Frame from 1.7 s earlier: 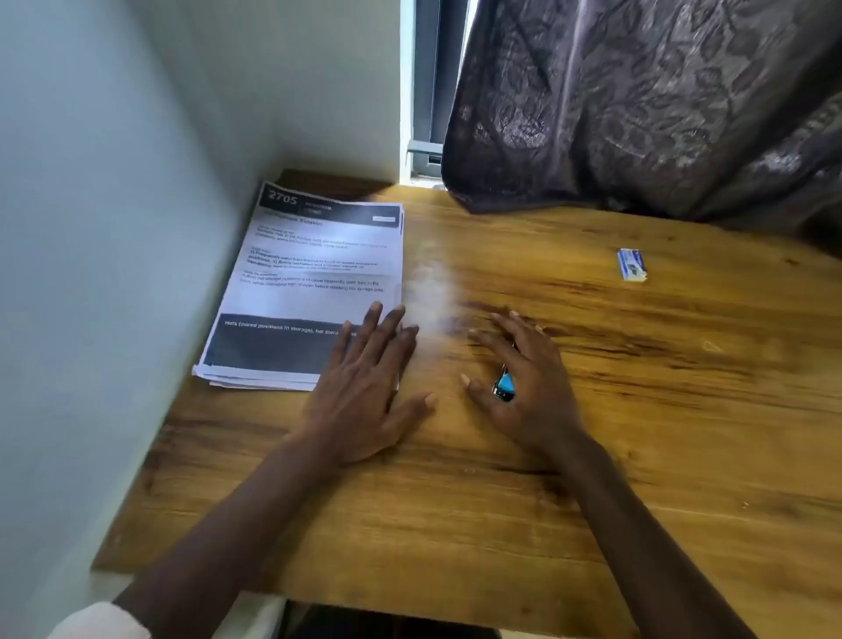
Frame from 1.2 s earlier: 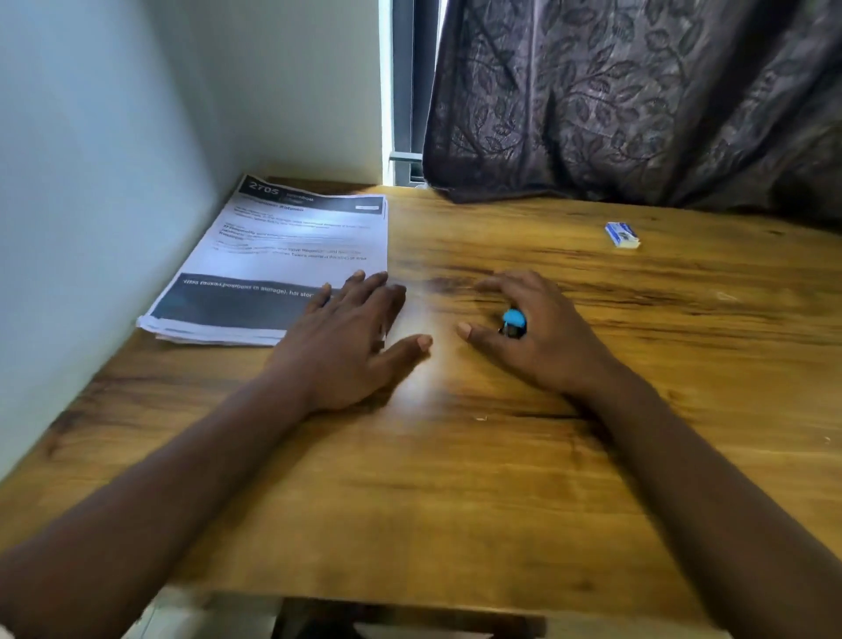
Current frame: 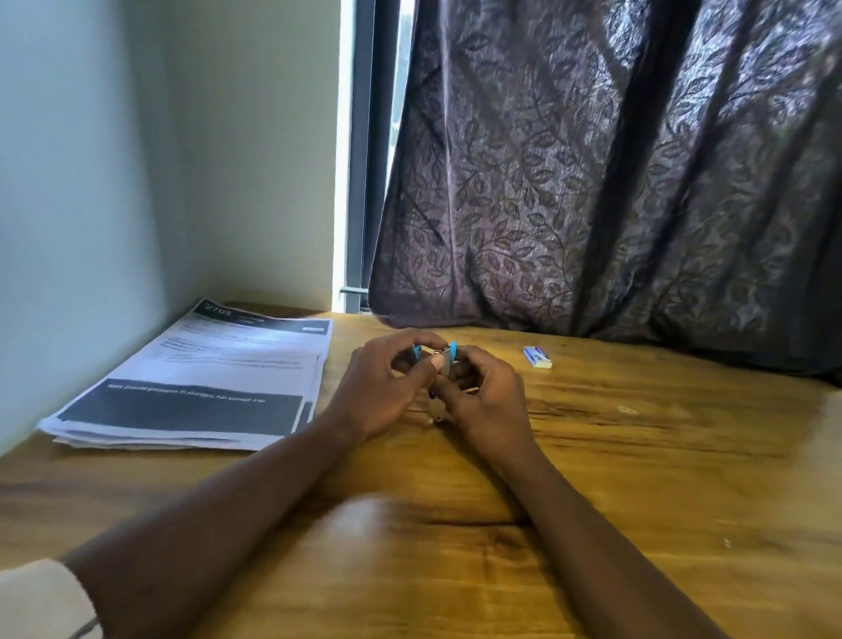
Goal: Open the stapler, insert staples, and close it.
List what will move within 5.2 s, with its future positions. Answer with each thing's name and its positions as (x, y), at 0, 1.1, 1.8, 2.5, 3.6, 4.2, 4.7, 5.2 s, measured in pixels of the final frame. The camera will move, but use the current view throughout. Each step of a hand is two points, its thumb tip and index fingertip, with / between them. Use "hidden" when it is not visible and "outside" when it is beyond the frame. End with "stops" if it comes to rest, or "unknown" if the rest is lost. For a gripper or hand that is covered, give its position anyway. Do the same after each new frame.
small metal stapler with blue tips: (438, 375) (432, 382) (439, 374) (442, 373) (438, 374) (443, 382) (437, 386) (448, 402)
left hand: (437, 359)/(444, 340) (428, 354)/(434, 345) (409, 335)/(415, 328) (390, 340)/(400, 321) (426, 359)/(442, 340) (427, 364)/(440, 350) (436, 368)/(435, 357) (410, 351)/(407, 341)
right hand: (430, 374)/(433, 359) (434, 368)/(428, 355) (469, 349)/(466, 345) (480, 352)/(476, 349) (435, 350)/(437, 380) (437, 362)/(440, 389) (428, 362)/(436, 384) (456, 367)/(430, 378)

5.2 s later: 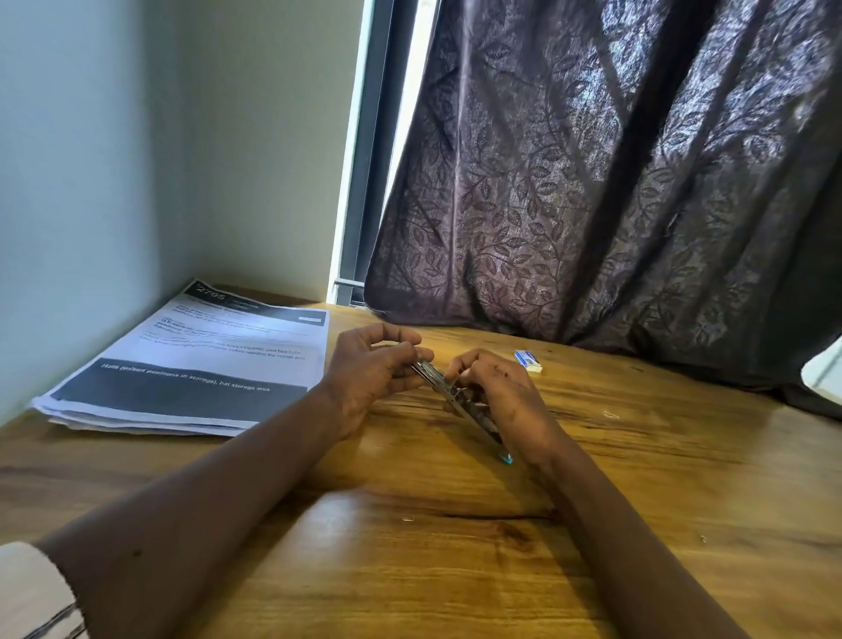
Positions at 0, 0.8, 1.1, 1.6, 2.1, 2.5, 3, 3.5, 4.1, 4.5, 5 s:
small metal stapler with blue tips: (459, 402) (458, 400) (455, 394) (451, 398) (450, 403) (448, 407) (450, 413) (451, 420) (449, 416) (452, 407) (449, 395)
short strip of staples: hidden hidden hidden hidden hidden hidden (388, 359) (387, 377) (385, 398) (384, 412) (385, 412)
left hand: (421, 350)/(419, 340) (417, 352)/(424, 332) (437, 359)/(434, 331) (438, 373)/(444, 355) (433, 378)/(441, 371) (428, 386)/(435, 384) (415, 369)/(421, 365) (432, 381)/(438, 374) (416, 364)/(417, 368) (384, 395)/(380, 405) (410, 401)/(438, 362)
right hand: (467, 368)/(444, 378) (452, 373)/(438, 361) (450, 372)/(438, 357) (440, 376)/(431, 355) (437, 384)/(429, 364) (433, 382)/(425, 367) (444, 378)/(424, 380) (436, 387)/(420, 379) (441, 376)/(422, 387) (453, 364)/(435, 381) (454, 360)/(446, 395)

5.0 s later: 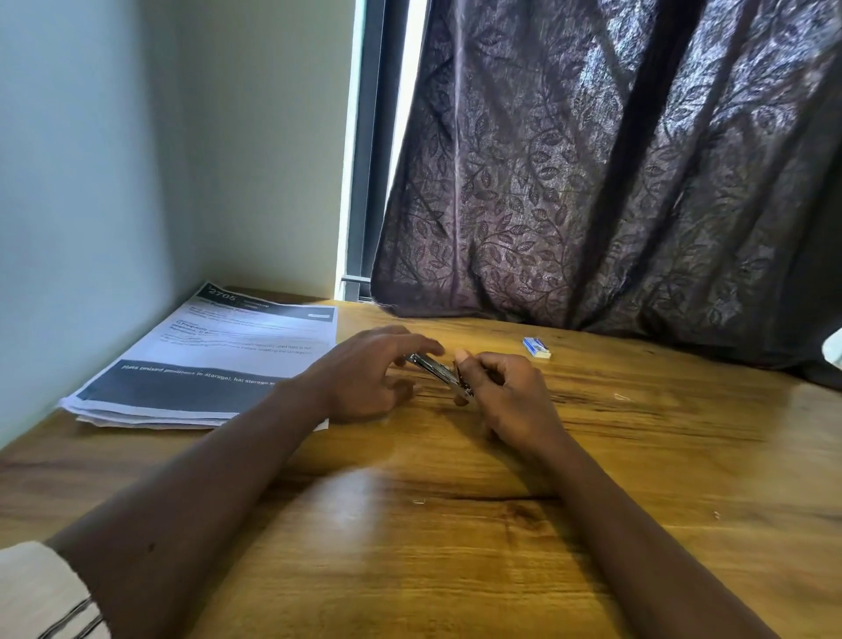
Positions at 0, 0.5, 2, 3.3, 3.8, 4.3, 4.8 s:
small blue and white staple box: (535, 347) (535, 347) (530, 326) (440, 342) (453, 348) stops
left hand: (418, 389)/(444, 350) (410, 376)/(423, 361) (437, 432)/(417, 362) (426, 349)/(430, 319) (424, 348)/(431, 329) (421, 346)/(432, 334) (428, 365)/(436, 340)
right hand: (459, 347)/(453, 382) (465, 357)/(445, 369) (528, 332)/(536, 339) (458, 354)/(441, 333) (475, 342)/(450, 336) (463, 356)/(452, 337) (460, 356)/(452, 341)

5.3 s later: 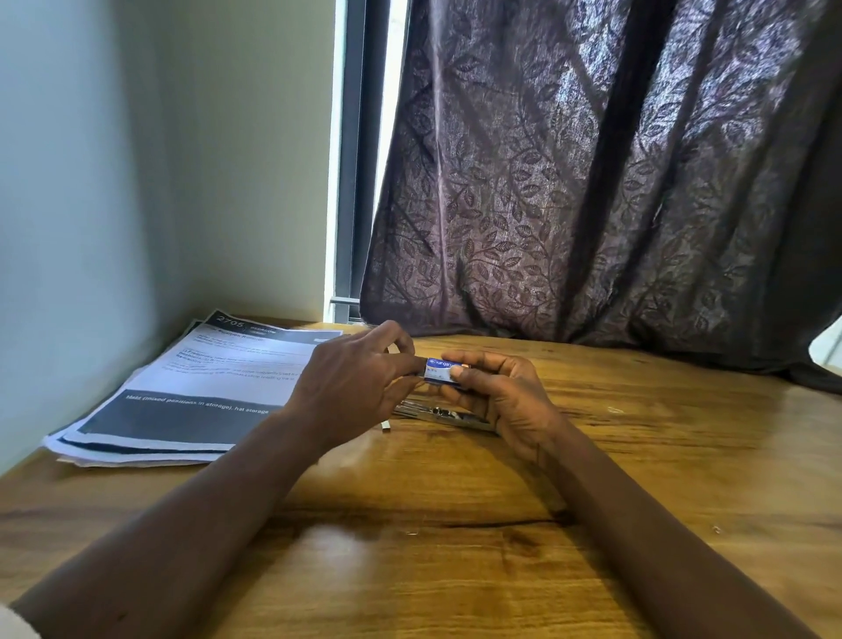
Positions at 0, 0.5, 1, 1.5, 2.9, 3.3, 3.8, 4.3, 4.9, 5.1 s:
small blue and white staple box: (443, 372) (444, 372) (442, 381) (467, 363) (452, 371) (445, 371) (439, 376) stops
short strip of staples: (385, 426) (385, 426) (385, 426) (385, 426) (389, 425) (415, 359) hidden hidden hidden hidden
short strip of staples: hidden hidden hidden (431, 420) (429, 456) stops
left hand: (422, 381)/(425, 371) (422, 374)/(423, 362) (417, 376)/(417, 368) (431, 407)/(432, 409) (394, 427)/(396, 418) (411, 361)/(413, 350) (416, 368)/(419, 360) (414, 374)/(409, 358) stops
right hand: (450, 375)/(442, 361) (451, 374)/(443, 363) (449, 381)/(440, 371) (473, 366)/(469, 356) (460, 373)/(455, 360) (453, 375)/(448, 362) (446, 378)/(438, 364) stops

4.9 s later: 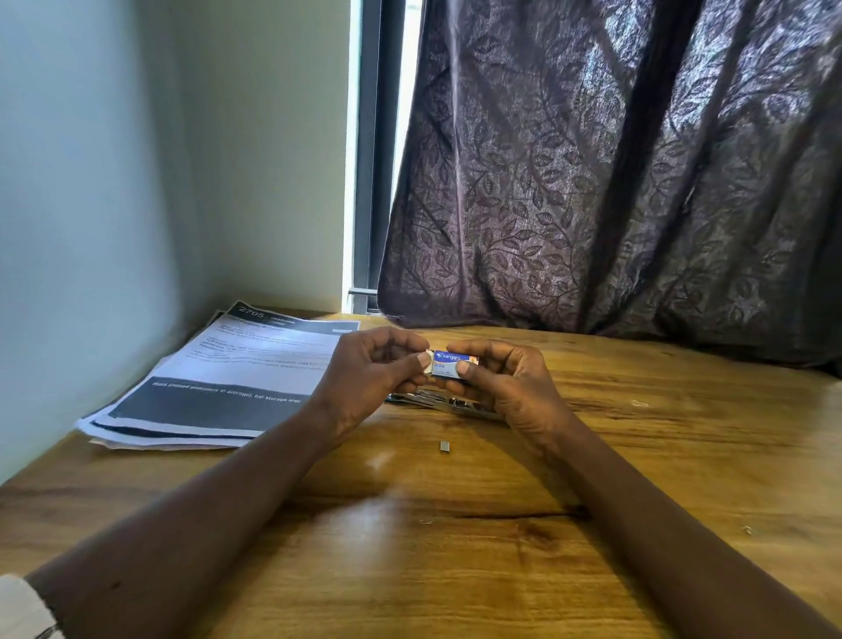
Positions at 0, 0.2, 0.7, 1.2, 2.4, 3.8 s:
small metal stapler with blue tips: (450, 403) (450, 403) (450, 403) (446, 408) (445, 403) (446, 377)
small blue and white staple box: (451, 365) (450, 365) (456, 362) (541, 349) (529, 362) (529, 362)
short strip of staples: (445, 447) (445, 447) (445, 447) (445, 447) (445, 447) (417, 356)
left hand: (424, 361)/(423, 350) (427, 361)/(425, 349) (434, 361)/(439, 350) (448, 413)/(444, 380) (451, 435)/(446, 415) (416, 355)/(413, 347)
right hand: (456, 368)/(449, 353) (457, 368)/(448, 352) (436, 373)/(436, 337) (522, 359)/(546, 323) (464, 404)/(449, 376) (435, 384)/(447, 379)

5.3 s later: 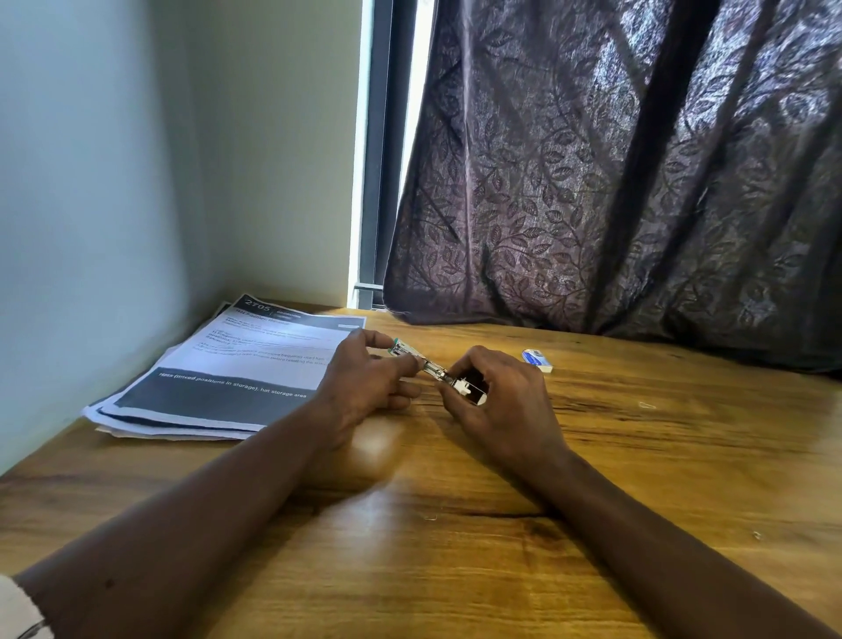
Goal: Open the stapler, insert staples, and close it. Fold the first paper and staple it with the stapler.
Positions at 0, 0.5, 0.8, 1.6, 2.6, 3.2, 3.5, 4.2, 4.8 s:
small metal stapler with blue tips: (447, 378) (447, 376) (443, 382) (436, 364) (432, 363) (446, 351) (456, 365) (424, 380) (380, 466)
left hand: (424, 360)/(398, 342) (415, 354)/(414, 339) (413, 364)/(417, 346) (392, 349)/(417, 346) (389, 329)/(383, 317) (463, 367)/(445, 317) (462, 380)/(458, 335) (441, 349)/(438, 337) (426, 393)/(406, 389)
right hand: (440, 387)/(452, 381) (440, 386)/(453, 378) (434, 391)/(444, 379) (450, 369)/(448, 349) (472, 359)/(490, 312) (447, 373)/(466, 330) (451, 385)/(458, 333) (426, 407)/(440, 350) (415, 417)/(417, 399)

